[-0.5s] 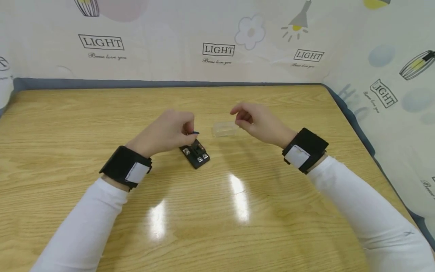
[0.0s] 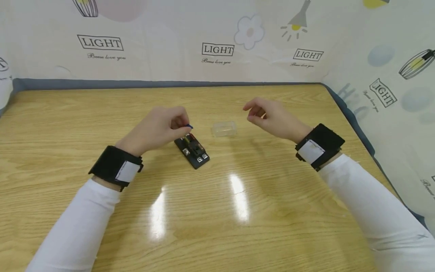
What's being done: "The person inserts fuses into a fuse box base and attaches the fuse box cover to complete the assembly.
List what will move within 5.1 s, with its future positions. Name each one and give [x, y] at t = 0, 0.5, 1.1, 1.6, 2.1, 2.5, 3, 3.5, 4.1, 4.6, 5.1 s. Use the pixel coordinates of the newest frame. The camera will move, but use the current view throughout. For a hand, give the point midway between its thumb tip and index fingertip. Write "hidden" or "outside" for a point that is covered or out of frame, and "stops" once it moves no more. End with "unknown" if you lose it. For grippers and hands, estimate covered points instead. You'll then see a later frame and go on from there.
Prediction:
small blue blade fuse: [190, 127] [186, 125] [178, 125] [199, 119] [217, 127] [219, 124] [219, 126] [219, 125] [217, 123] [221, 125] [225, 129]
left hand: [191, 131] [189, 129] [181, 128] [200, 121] [217, 128] [217, 127] [217, 127] [216, 127] [215, 129] [205, 127] [192, 134]
right hand: [246, 116] [253, 122] [264, 121] [256, 109] [250, 106] [240, 112] [225, 133] [219, 133] [217, 129] [222, 129] [227, 133]

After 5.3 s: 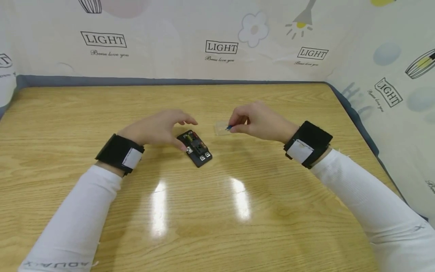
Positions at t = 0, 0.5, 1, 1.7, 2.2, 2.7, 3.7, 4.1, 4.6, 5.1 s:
small blue blade fuse: [229, 128] [229, 130] [225, 131] [205, 132] [199, 137] [196, 143] hidden hidden hidden hidden
right hand: [230, 131] [230, 132] [226, 131] [207, 133] [200, 138] [199, 145] [201, 146] [200, 144] [198, 144] [197, 147]

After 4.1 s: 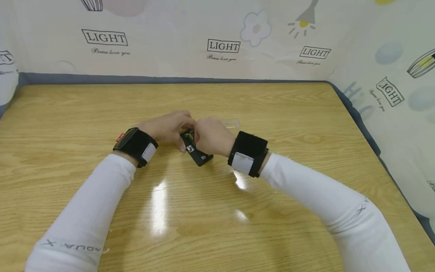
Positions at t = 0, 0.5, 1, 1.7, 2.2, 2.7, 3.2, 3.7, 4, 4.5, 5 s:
right hand: [202, 144] [200, 144] [199, 147] [198, 140] [198, 146] [194, 147] [200, 145] [200, 146] [203, 123] [229, 97] [237, 94]

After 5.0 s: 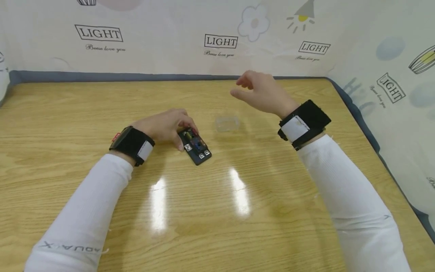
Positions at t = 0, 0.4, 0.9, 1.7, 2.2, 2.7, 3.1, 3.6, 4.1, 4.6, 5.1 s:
clear plastic fuse box cover: [227, 124] [227, 124] [227, 124] [223, 126] [223, 126] [223, 126] [223, 116] [222, 97] [214, 89] [198, 101] [192, 122]
right hand: [234, 91] [222, 99] [220, 122] [219, 127] [219, 126] [221, 125] [220, 117] [219, 102] [211, 92] [197, 103] [195, 122]

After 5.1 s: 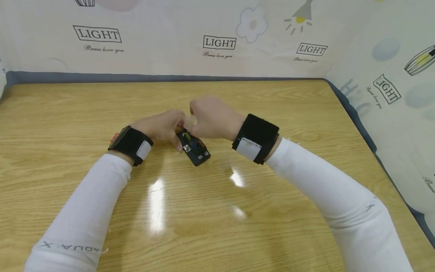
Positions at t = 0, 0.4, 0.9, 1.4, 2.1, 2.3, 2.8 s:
clear plastic fuse box cover: [191, 123] [189, 132] [188, 135] [188, 136] [187, 136] [186, 137] hidden
right hand: [194, 123] [195, 131] [195, 138] [191, 138] [191, 138] [189, 139] [187, 141]

